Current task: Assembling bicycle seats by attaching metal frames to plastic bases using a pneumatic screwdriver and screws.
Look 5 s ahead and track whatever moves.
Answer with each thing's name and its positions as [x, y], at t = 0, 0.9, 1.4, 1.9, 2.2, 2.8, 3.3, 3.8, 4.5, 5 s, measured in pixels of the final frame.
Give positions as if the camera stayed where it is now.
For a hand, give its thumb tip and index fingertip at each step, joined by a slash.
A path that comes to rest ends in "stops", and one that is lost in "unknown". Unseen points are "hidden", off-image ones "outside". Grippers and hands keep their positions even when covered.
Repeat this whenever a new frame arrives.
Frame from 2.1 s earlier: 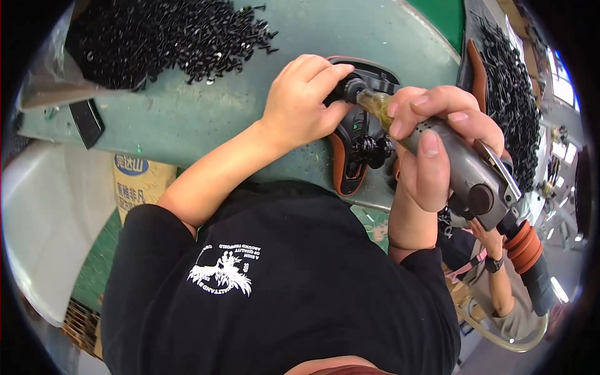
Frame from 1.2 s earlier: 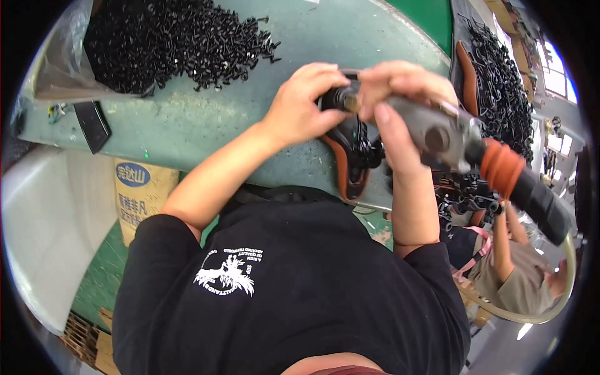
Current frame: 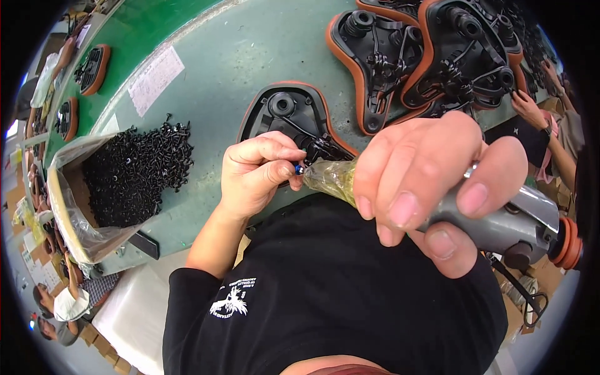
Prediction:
pneumatic screwdriver: [459, 208] [444, 178] [404, 177] [416, 147] [361, 132] [383, 150] [419, 66] outside [392, 117] [313, 296]
brown and black bicycle seat: [295, 131] [295, 131] [295, 131] [292, 141] [290, 147] [286, 148] [126, 52] [100, 55] hidden hidden
brown and black bicycle seat: hidden hidden hidden hidden hidden outside outside outside [249, 165] [249, 165]
small black screw: hidden hidden hidden hidden hidden hidden hidden hidden [201, 167] [258, 231]
left hand: [286, 170]/[294, 156] [279, 133]/[277, 85] [296, 144]/[293, 116] [284, 120]/[286, 85] [290, 124]/[287, 99] [283, 122]/[282, 94] [120, 78]/[112, 78] [195, 145]/[190, 145] [184, 165]/[180, 159] [257, 234]/[253, 226]
right hand: [428, 246]/[483, 203] [399, 181]/[436, 123] [430, 210]/[481, 150] [343, 136]/[353, 88] [302, 121]/[290, 94] [294, 134]/[274, 103] [373, 73]/[380, 54] outside [360, 148]/[346, 110] [323, 311]/[315, 301]

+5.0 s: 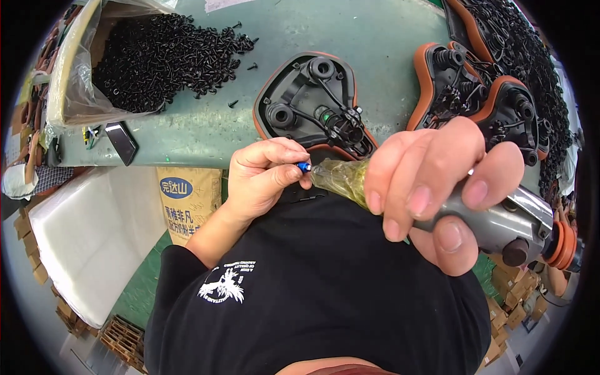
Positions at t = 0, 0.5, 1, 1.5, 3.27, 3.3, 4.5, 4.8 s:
pneumatic screwdriver: [459, 208] [473, 203] [473, 123] [393, 114] [526, 204] [527, 203] [534, 173] [526, 204]
brown and black bicycle seat: [311, 105] [311, 105] [347, 94] [343, 98] [399, 94] [399, 94] [341, 97] outside
small black screw: [295, 167] [355, 131] [359, 62] hidden hidden hidden hidden hidden
left hand: [290, 171]/[295, 159] [291, 131]/[258, 100] [325, 100]/[306, 66] [331, 102]/[315, 78] [380, 124]/[393, 107] [384, 135]/[398, 103] [334, 70]/[350, 48] outside
right hand: [443, 239]/[485, 199] [433, 211]/[484, 186] [446, 129]/[475, 88] [353, 104]/[376, 76] [496, 213]/[534, 199] [494, 211]/[535, 199] [503, 145]/[524, 124] [521, 184]/[526, 176]

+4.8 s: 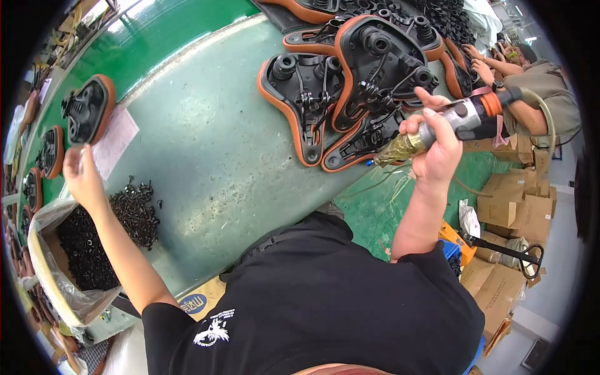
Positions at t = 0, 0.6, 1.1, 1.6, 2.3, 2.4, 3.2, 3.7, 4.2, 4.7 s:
pneumatic screwdriver: [450, 124] [369, 104] [305, 126] [318, 222] [280, 231] [261, 226] [207, 230] [198, 218] [284, 189] [353, 162]
brown and black bicycle seat: [89, 111] [42, 166] [42, 166] hidden hidden hidden hidden hidden hidden hidden
brown and black bicycle seat: [380, 67] [277, 114] [225, 176] [225, 176] [225, 176] [225, 176] [230, 185] [227, 190] [235, 183] [235, 183]
left hand: [85, 147]/[77, 147] [168, 203]/[164, 200] [168, 215]/[167, 210] [246, 215]/[252, 202] [199, 195]/[163, 171] [207, 189]/[167, 159] [229, 176]/[206, 164] [228, 185]/[205, 173] [152, 181]/[147, 179] [232, 204]/[236, 191]
right hand: [431, 112]/[431, 97] [360, 115]/[331, 98] [295, 150]/[280, 126] [323, 234]/[321, 188] [284, 245]/[262, 220] [262, 230]/[221, 203] [200, 224]/[193, 207] [191, 219]/[165, 203] [301, 199]/[266, 164] [401, 169]/[398, 115]

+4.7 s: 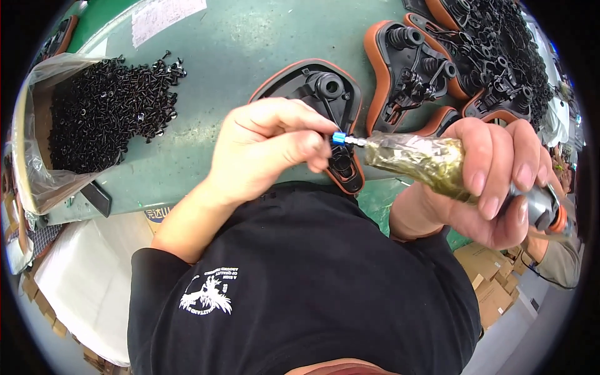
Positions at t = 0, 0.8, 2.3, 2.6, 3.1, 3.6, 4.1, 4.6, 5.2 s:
pneumatic screwdriver: [483, 183] [497, 211] [440, 121] [409, 99] [369, 147] [421, 240] [460, 235] [384, 136] [296, 112]
brown and black bicycle seat: [408, 73] [408, 73] [408, 73] [383, 65] [273, 97] [261, 102] [274, 91] [300, 102] [309, 105]
left hand: [311, 139]/[326, 126] [302, 97]/[328, 60] [182, 77]/[174, 65] [183, 85]/[180, 80] [182, 86]/[177, 88] [248, 176]/[258, 156] [251, 104]/[225, 84] [277, 88]/[268, 64] [281, 84]/[269, 59]
right hand: [519, 219]/[539, 181] [449, 184]/[510, 170] [410, 120]/[416, 108] [376, 109]/[384, 96] [336, 184]/[328, 146] [405, 291]/[455, 263] [412, 258]/[512, 237] [327, 123]/[353, 62] [234, 100]/[241, 84]

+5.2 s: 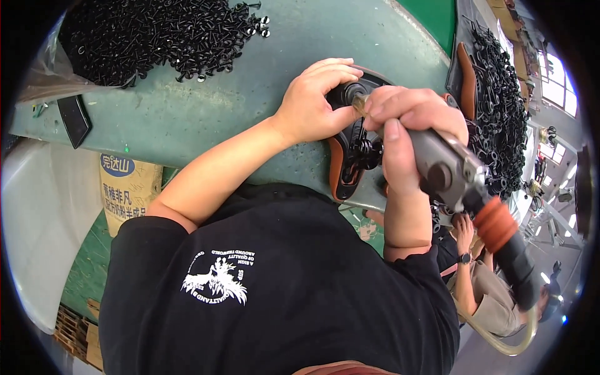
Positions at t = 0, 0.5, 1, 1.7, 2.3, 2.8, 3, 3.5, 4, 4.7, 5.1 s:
pneumatic screwdriver: [441, 167] [487, 235] [483, 256] [493, 260] [472, 208] [468, 190] [484, 250] [461, 229] [470, 205] [478, 227] [477, 226]
brown and black bicycle seat: [356, 131] [352, 133] [352, 133] [352, 133] [357, 145] [365, 151] [362, 116] hidden hidden hidden hidden
brown and black bicycle seat: hidden hidden hidden hidden [490, 186] [490, 186] [490, 186] [490, 186] [440, 160] [373, 116] [373, 116]
small black screw: hidden hidden hidden hidden hidden hidden hidden hidden hidden [307, 84] [286, 179]
left hand: [353, 105]/[358, 80] [282, 51]/[279, 38] [384, 152]/[399, 154] [388, 160]/[422, 136] [368, 131]/[384, 115] [366, 128]/[384, 113] [342, 78]/[366, 63] [237, 29]/[239, 15] [247, 41]/[248, 35] [287, 81]/[293, 72] [284, 132]/[288, 114]
right hand: [382, 118]/[405, 116] [468, 235]/[500, 224] [474, 282]/[505, 273] [475, 267]/[505, 262] [442, 170]/[468, 166] [440, 152]/[466, 144] [476, 235]/[492, 225] [456, 218]/[460, 210] [461, 206]/[459, 169] [468, 230]/[486, 209] [470, 241]/[502, 226]

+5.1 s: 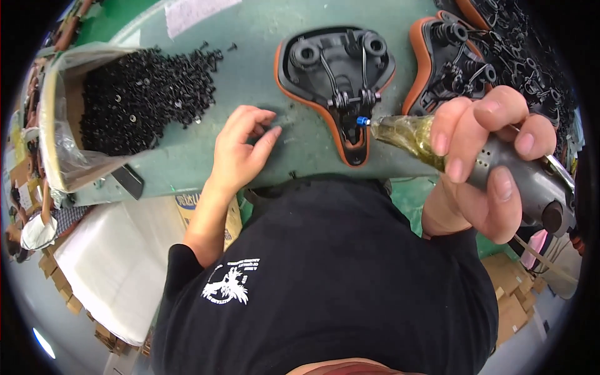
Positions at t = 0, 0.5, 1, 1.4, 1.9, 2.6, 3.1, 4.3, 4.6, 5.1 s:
pneumatic screwdriver: [487, 161] [480, 178] [482, 210] [488, 189] [507, 163] [343, 87] [323, 67] [325, 84] [303, 84] [329, 56]
brown and black bicycle seat: [337, 82] [337, 82] [337, 82] [337, 82] [337, 82] [335, 90] [336, 88] [335, 89] [336, 89] [329, 102]
small black screw: [292, 174] [298, 156] [306, 130] [323, 136] [370, 46] hidden hidden hidden hidden hidden
left hand: [273, 134]/[268, 118] [293, 180]/[286, 176] [292, 134]/[300, 124] [316, 140]/[333, 127] [296, 87]/[265, 35] [312, 72]/[302, 44] [317, 73]/[307, 45] [319, 75]/[308, 47] [321, 76]/[308, 49] [316, 81]/[301, 54]
right hand: [493, 190]/[529, 148] [472, 187]/[496, 146] [475, 232]/[522, 202] [469, 208]/[520, 174] [454, 171]/[517, 138] [310, 72]/[335, 28] [332, 63]/[305, 2] [327, 87]/[319, 33] [294, 88]/[300, 43] [276, 66]/[264, 33]

